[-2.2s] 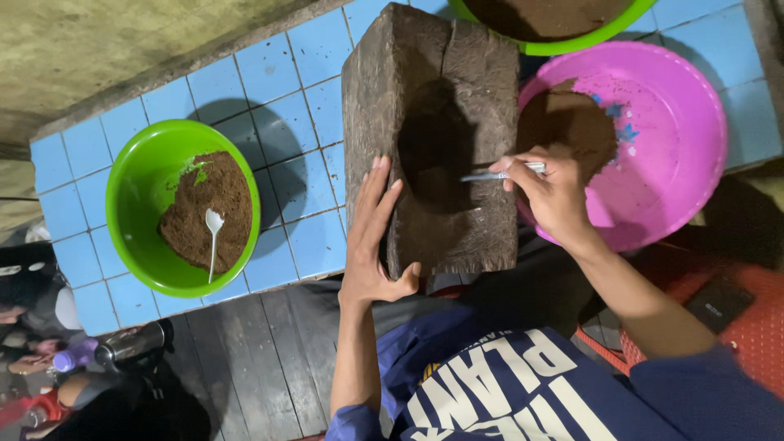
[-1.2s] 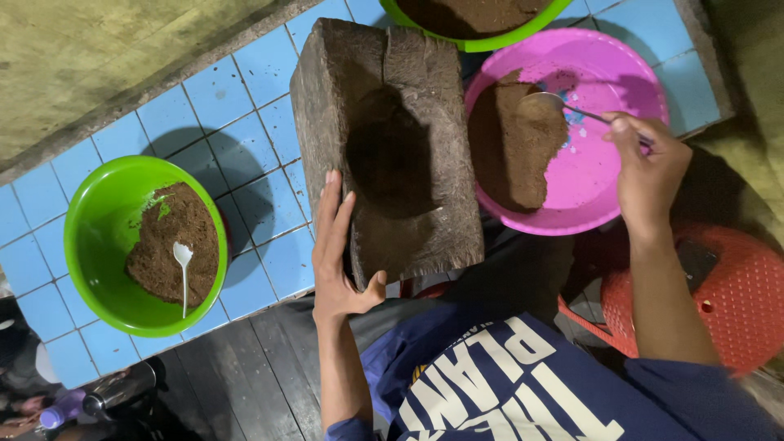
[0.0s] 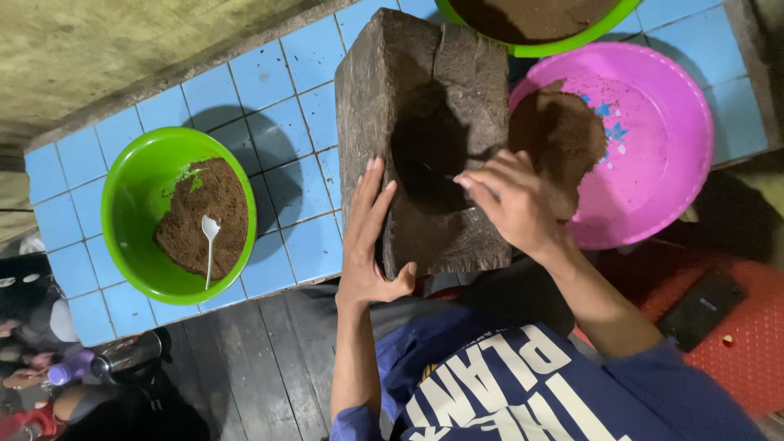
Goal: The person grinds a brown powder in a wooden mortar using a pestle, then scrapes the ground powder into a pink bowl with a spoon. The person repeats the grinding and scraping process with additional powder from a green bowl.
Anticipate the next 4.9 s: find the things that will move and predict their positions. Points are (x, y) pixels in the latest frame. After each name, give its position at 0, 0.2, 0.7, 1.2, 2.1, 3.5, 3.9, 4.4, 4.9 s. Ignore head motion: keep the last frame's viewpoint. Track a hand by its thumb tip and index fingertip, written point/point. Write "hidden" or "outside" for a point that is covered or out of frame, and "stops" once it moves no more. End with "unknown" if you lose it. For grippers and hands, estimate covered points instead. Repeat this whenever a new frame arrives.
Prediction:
metal spoon: (451, 178) (461, 158) (459, 135) (472, 148) (469, 178) (478, 177) (471, 155) (459, 171) (462, 179)
right hand: (461, 182)/(458, 178) (472, 162)/(472, 158) (471, 150)/(467, 144) (479, 158)/(477, 151) (480, 176)/(470, 175) (497, 177)/(489, 180) (482, 161)/(477, 159) (462, 172)/(458, 168) (471, 182)/(461, 178)

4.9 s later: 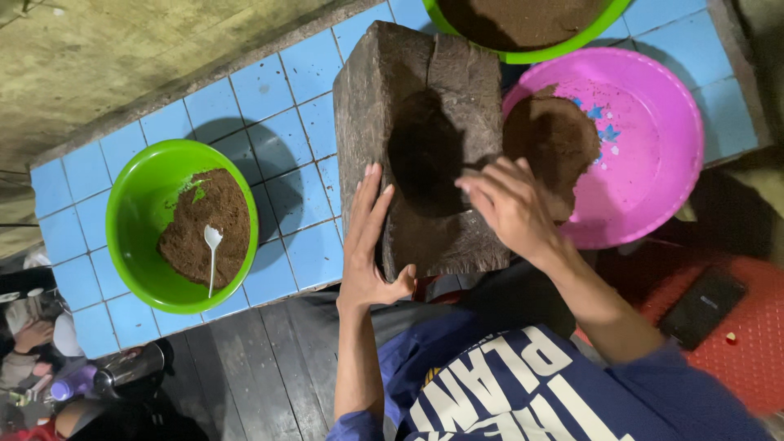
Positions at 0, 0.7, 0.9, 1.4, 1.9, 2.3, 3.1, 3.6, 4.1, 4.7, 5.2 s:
metal spoon: (458, 183) (444, 183) (454, 170) (459, 131) (465, 172) (461, 138) (477, 136) (469, 176) (503, 169) (617, 123) (478, 183)
right hand: (467, 184)/(457, 181) (448, 185)/(443, 182) (456, 173)/(455, 171) (482, 143)/(476, 137) (481, 179)/(469, 172) (475, 151)/(470, 144) (491, 143)/(486, 141) (477, 174)/(476, 179) (540, 156)/(536, 156) (630, 135)/(633, 125) (489, 180)/(484, 182)

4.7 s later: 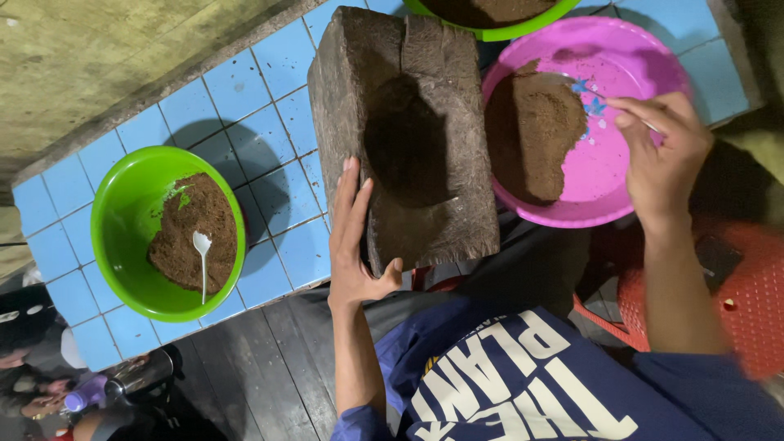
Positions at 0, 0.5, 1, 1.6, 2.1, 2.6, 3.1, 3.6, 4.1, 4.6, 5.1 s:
metal spoon: (600, 97) (460, 171) (441, 157) (437, 164) (444, 175) (440, 153) (443, 154) (453, 174) (599, 110) (477, 142) (435, 168)
right hand: (615, 108)/(616, 99) (471, 166)/(466, 169) (449, 163)/(444, 156) (445, 175)/(440, 167) (453, 174)/(448, 175) (459, 159)/(451, 151) (460, 158)/(454, 153) (491, 161)/(481, 156) (630, 114)/(622, 109) (494, 154)/(486, 150) (442, 177)/(439, 172)

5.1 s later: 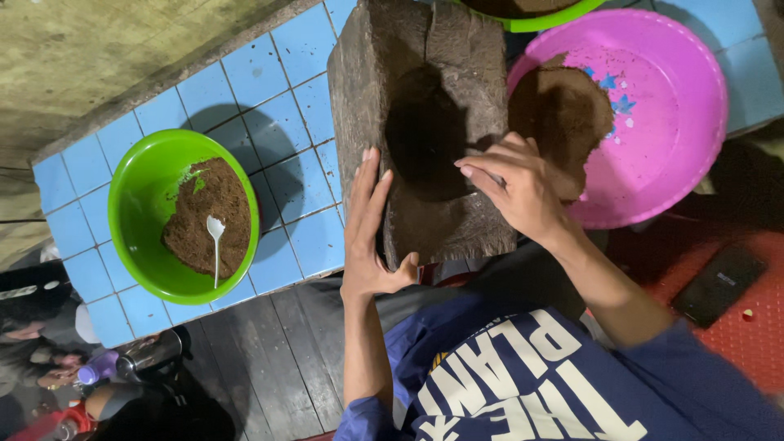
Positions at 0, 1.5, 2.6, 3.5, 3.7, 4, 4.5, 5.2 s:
metal spoon: (456, 162) (462, 160) (464, 139) (482, 169) (531, 138) (638, 90) (513, 136) (481, 111)
right hand: (462, 172)/(459, 166) (463, 182)/(465, 178) (486, 143)/(477, 139) (511, 152)/(499, 151) (584, 122)/(574, 126) (688, 91)/(673, 91) (541, 139)/(528, 138) (501, 127)/(490, 118)

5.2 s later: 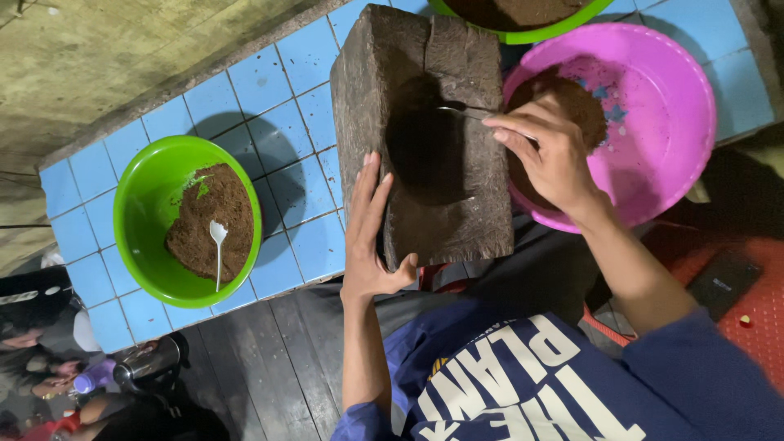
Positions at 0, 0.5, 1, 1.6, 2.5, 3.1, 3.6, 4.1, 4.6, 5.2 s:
metal spoon: (478, 118) (458, 156) (438, 146) (428, 148) (434, 148) (457, 172) (468, 182) (474, 179) (453, 175) (458, 161)
right hand: (497, 133)/(487, 125) (464, 167)/(457, 159) (442, 153)/(439, 148) (434, 157)/(425, 148) (429, 162)/(425, 161) (479, 178)/(464, 171) (485, 190)/(475, 184) (493, 187)/(486, 185) (459, 181)/(454, 175) (461, 166)/(452, 156)

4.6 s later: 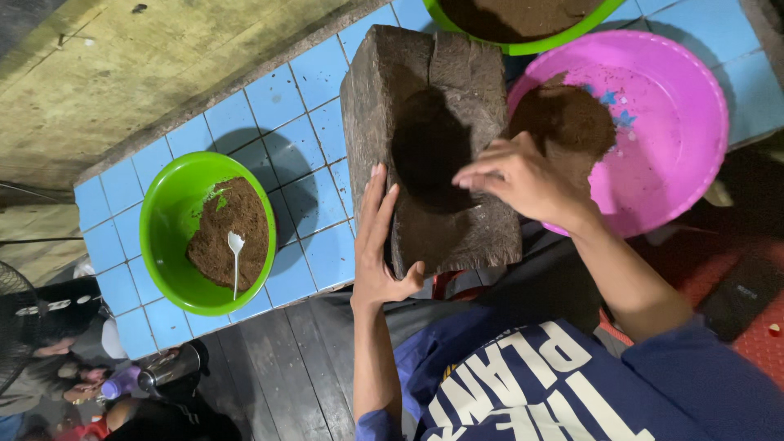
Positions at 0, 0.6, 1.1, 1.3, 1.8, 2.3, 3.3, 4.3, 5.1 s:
metal spoon: (458, 183) (462, 170) (452, 170) (464, 141) (455, 128) (488, 124) (473, 165) (476, 161) (534, 139)
right hand: (464, 188)/(459, 183) (465, 175)/(457, 165) (451, 169)/(448, 172) (474, 143)/(479, 159) (474, 141)/(460, 127) (502, 137)/(496, 132) (486, 165)/(483, 162) (492, 157)/(486, 158) (581, 142)/(568, 133)

